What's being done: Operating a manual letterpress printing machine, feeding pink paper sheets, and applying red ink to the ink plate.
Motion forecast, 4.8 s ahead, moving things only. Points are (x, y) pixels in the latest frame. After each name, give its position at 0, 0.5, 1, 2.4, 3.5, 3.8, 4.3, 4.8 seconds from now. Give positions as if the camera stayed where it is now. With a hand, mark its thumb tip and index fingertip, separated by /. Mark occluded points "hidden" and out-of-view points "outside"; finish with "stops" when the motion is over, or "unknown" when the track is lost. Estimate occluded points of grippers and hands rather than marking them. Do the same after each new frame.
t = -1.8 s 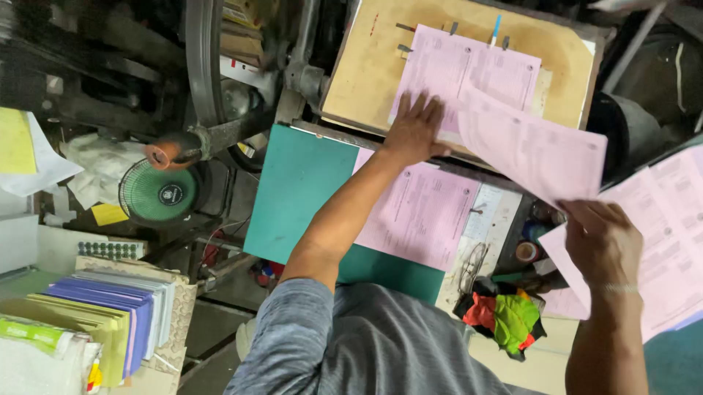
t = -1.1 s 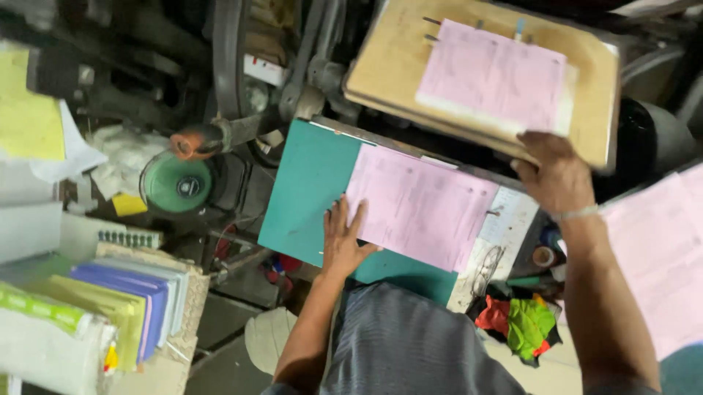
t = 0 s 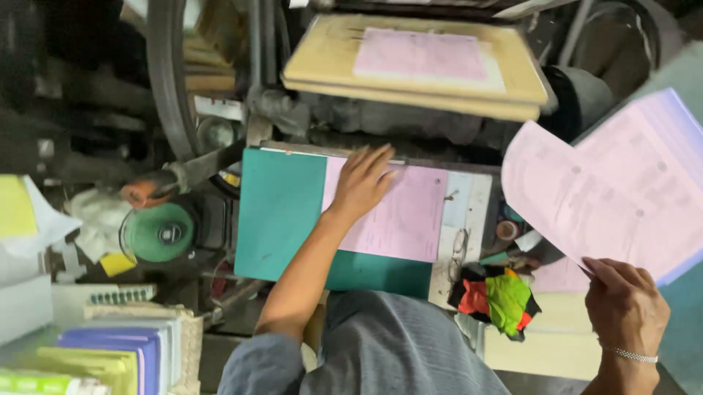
press lever with orange handle: (152, 190) (152, 190) (152, 190) (152, 190) (137, 61) (182, 28) (160, 159) (160, 159)
pink printed sheet: (421, 55) (404, 131) (381, 196) (400, 174) (400, 174) (400, 174) hidden hidden
pink printed sheet: (582, 203) (442, 71) (425, 48) (434, 64) (361, 218) (361, 218) (374, 205) (386, 199)
pink printed sheet: hidden hidden hidden (599, 157) (614, 224) (611, 212) (488, 96) (433, 57)
left hand: (392, 174)/(389, 151) (369, 162)/(375, 148) (352, 246)/(333, 205) (416, 131)/(407, 85) (131, 10)/(126, 27) outside (334, 254)/(328, 204) (355, 253)/(334, 212)
right hand: (600, 265)/(590, 267) (491, 111)/(480, 112) (475, 145)/(475, 124) (639, 224)/(625, 220) (594, 290)/(607, 292) (608, 273)/(602, 273) (528, 142)/(519, 142) (459, 101)/(453, 89)

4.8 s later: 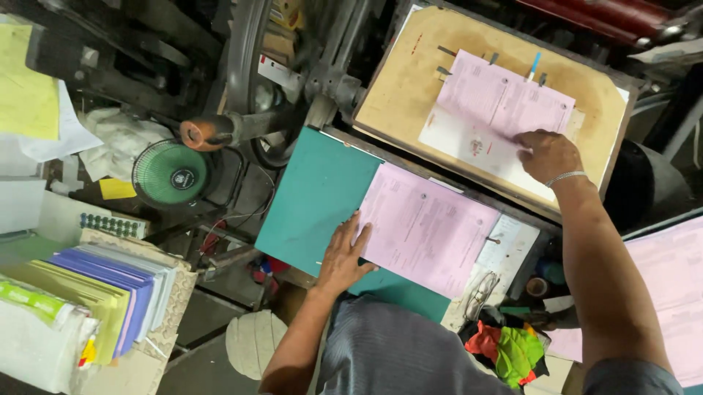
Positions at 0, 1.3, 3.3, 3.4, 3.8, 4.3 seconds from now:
pink printed sheet: (505, 101) (438, 208) (438, 208) (438, 208) (438, 208) hidden
pink printed sheet: hidden (620, 278) hidden hidden (481, 130) (433, 210)
pink printed sheet: hidden hidden hidden (617, 254) (545, 117) (518, 92)
left hand: (375, 270)/(367, 226) (448, 199)/(450, 173) (408, 187)/(404, 163) (439, 173)/(438, 150) (440, 136)/(452, 125) (378, 242)/(389, 221)
right hand: (519, 153)/(516, 139) (616, 343)/(603, 337) unknown

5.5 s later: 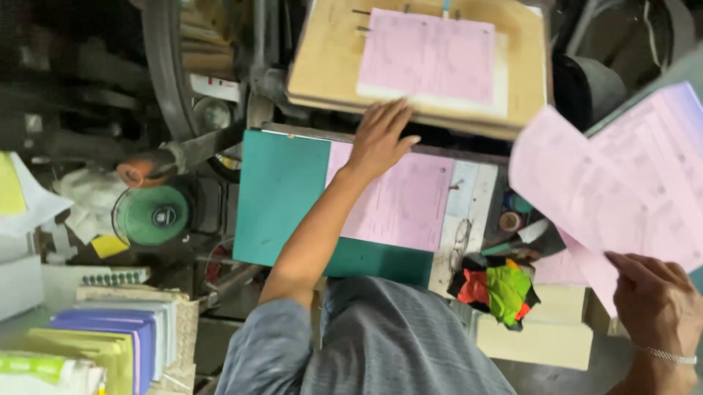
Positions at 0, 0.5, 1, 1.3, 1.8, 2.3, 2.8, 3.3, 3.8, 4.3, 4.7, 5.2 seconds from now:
pink printed sheet: (428, 57) (390, 157) (386, 191) (401, 188) (401, 188) (401, 188) hidden hidden hidden hidden hidden hidden
pink printed sheet: (588, 192) (436, 62) (429, 25) (430, 39) (431, 59) (432, 75) (390, 194) (400, 187) (400, 187) (400, 187) hidden hidden
pink printed sheet: hidden hidden hidden (632, 195) (641, 227) (487, 92) (444, 60) (439, 60) (434, 60) (429, 59) (386, 189) (391, 189)
pink printed sheet: hidden hidden hidden hidden hidden hidden hidden (666, 187) (655, 223) (496, 114) (433, 56) (440, 46)
left hand: (416, 140)/(408, 105) (344, 187)/(354, 173) (354, 247)/(334, 199) (356, 239)/(340, 195) (391, 190)/(385, 167) (407, 134)/(401, 94) (351, 240)/(349, 211) (367, 231)/(359, 188) (375, 209)/(366, 177) (410, 130)/(400, 85) (334, 224)/(340, 211) (352, 246)/(337, 205)
right hand: (636, 265)/(617, 260) (493, 97)/(489, 100) (479, 162)/(485, 137) (591, 269)/(630, 256) (649, 307)/(631, 301) (537, 134)/(522, 134) (469, 112)/(468, 86) (604, 263)/(658, 248) (655, 300)/(635, 287) (553, 179)/(545, 176) (488, 94)/(484, 89) (512, 193)/(523, 171)

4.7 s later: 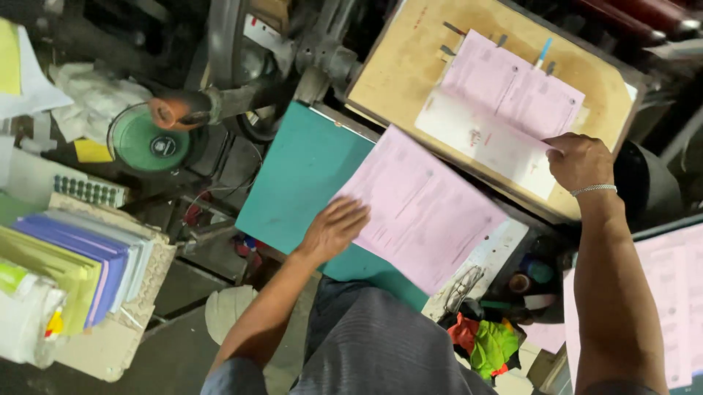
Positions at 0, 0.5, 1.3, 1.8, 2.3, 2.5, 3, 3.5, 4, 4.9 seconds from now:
pink printed sheet: (417, 208) (421, 210) (431, 217) (431, 217) hidden hidden hidden hidden hidden hidden
pink printed sheet: (512, 93) (526, 88) (553, 77) (483, 144) (422, 214) (425, 216) (454, 219) (454, 219) hidden hidden
pink printed sheet: hidden hidden (651, 326) (558, 133) (533, 77) (535, 82) (538, 94) (541, 105) (431, 193) (445, 218)
pink printed sheet: hidden hidden (590, 312) (590, 312) (590, 312) (590, 312) (636, 302) (592, 237) (513, 87) (527, 93)
left hand: (355, 228)/(367, 218) (364, 254)/(365, 210) (436, 208)/(438, 179) (430, 150)/(441, 139) (362, 242)/(369, 209) (368, 251)/(373, 202) (373, 237)/(381, 195) (499, 171)/(509, 133) (370, 219)/(384, 202) (436, 237)/(445, 208)
right hand: (550, 151)/(548, 144) (552, 261)/(573, 246) outside (591, 203)/(583, 203) (560, 153)/(566, 126) (566, 286)/(605, 278) (604, 357)/(603, 349) (611, 308)/(597, 294) (538, 138)/(531, 134) (613, 312)/(629, 303)

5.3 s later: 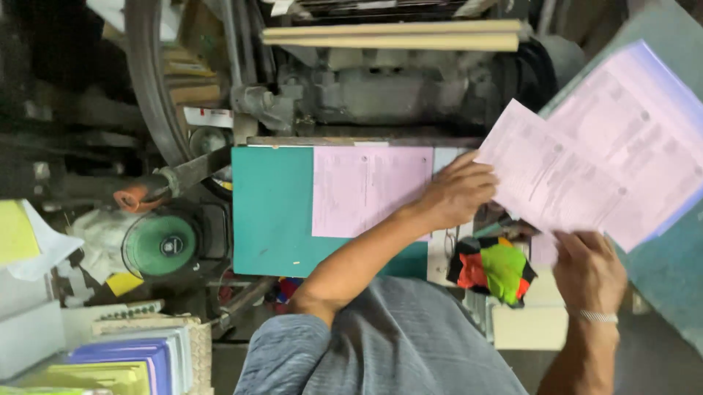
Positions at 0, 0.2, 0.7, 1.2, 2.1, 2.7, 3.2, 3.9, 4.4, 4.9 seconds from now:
pink printed sheet: (392, 60) (393, 60) (365, 167) (367, 189) (373, 196) (373, 196) hidden hidden hidden hidden
pink printed sheet: (549, 176) (515, 160) (407, 67) (407, 27) (407, 27) (391, 139) (382, 192) (384, 189) (384, 189) hidden
pink printed sheet: hidden hidden hidden hidden (577, 165) (412, 65) (391, 33) (395, 47) (397, 56) (361, 182)
pink printed sheet: hidden hidden hidden hidden hidden hidden hidden (623, 179) (515, 129) (407, 49)
left hand: (480, 197)/(488, 190) (413, 140)/(410, 106) (329, 206)/(329, 193) (342, 243)/(322, 202) (498, 191)/(501, 184) (341, 173)/(344, 158) (346, 247)/(321, 201) (501, 218)/(509, 175) (405, 124)/(388, 73) (318, 226)/(326, 209)
right hand: (562, 240)/(556, 237) (560, 224)/(556, 226) (454, 96)/(449, 93) (461, 144)/(470, 119) (562, 223)/(558, 217) (476, 98)/(468, 98) (451, 121)/(455, 99) (562, 207)/(576, 190) (545, 171)/(536, 173) (443, 78)/(440, 69)

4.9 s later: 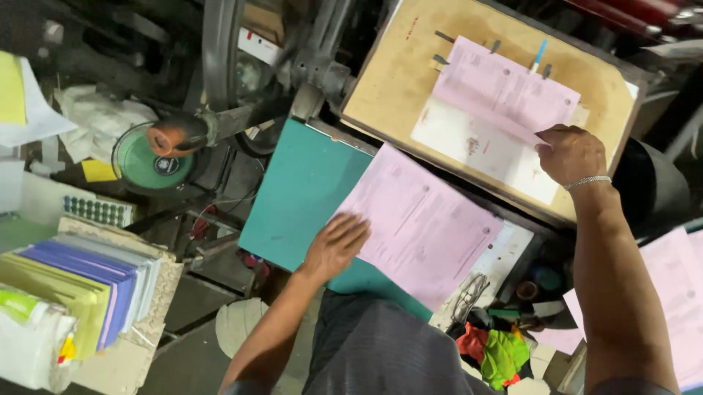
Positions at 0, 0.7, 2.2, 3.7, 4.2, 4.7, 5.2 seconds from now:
pink printed sheet: (507, 93) hidden (431, 239) (515, 252) (515, 252) hidden hidden
pink printed sheet: hidden (670, 322) (524, 106) (517, 113) (428, 240) (448, 239) (456, 240)
pink printed sheet: hidden hidden hidden (590, 195) (523, 103) hidden hidden
pink printed sheet: hidden hidden hidden (662, 295) (662, 295) (661, 310) (616, 298)
left hand: (352, 246)/(367, 234) (381, 263)/(373, 224) (369, 257)/(374, 230) (456, 172)/(469, 132) (362, 257)/(375, 245) (390, 267)/(396, 229) (564, 309)/(576, 305)
right hand: (538, 148)/(540, 137) (610, 334)/(630, 317) (541, 177)/(545, 150) (617, 260)/(610, 259) (546, 157)/(550, 140) (607, 326)/(656, 319) (606, 348)/(603, 335)

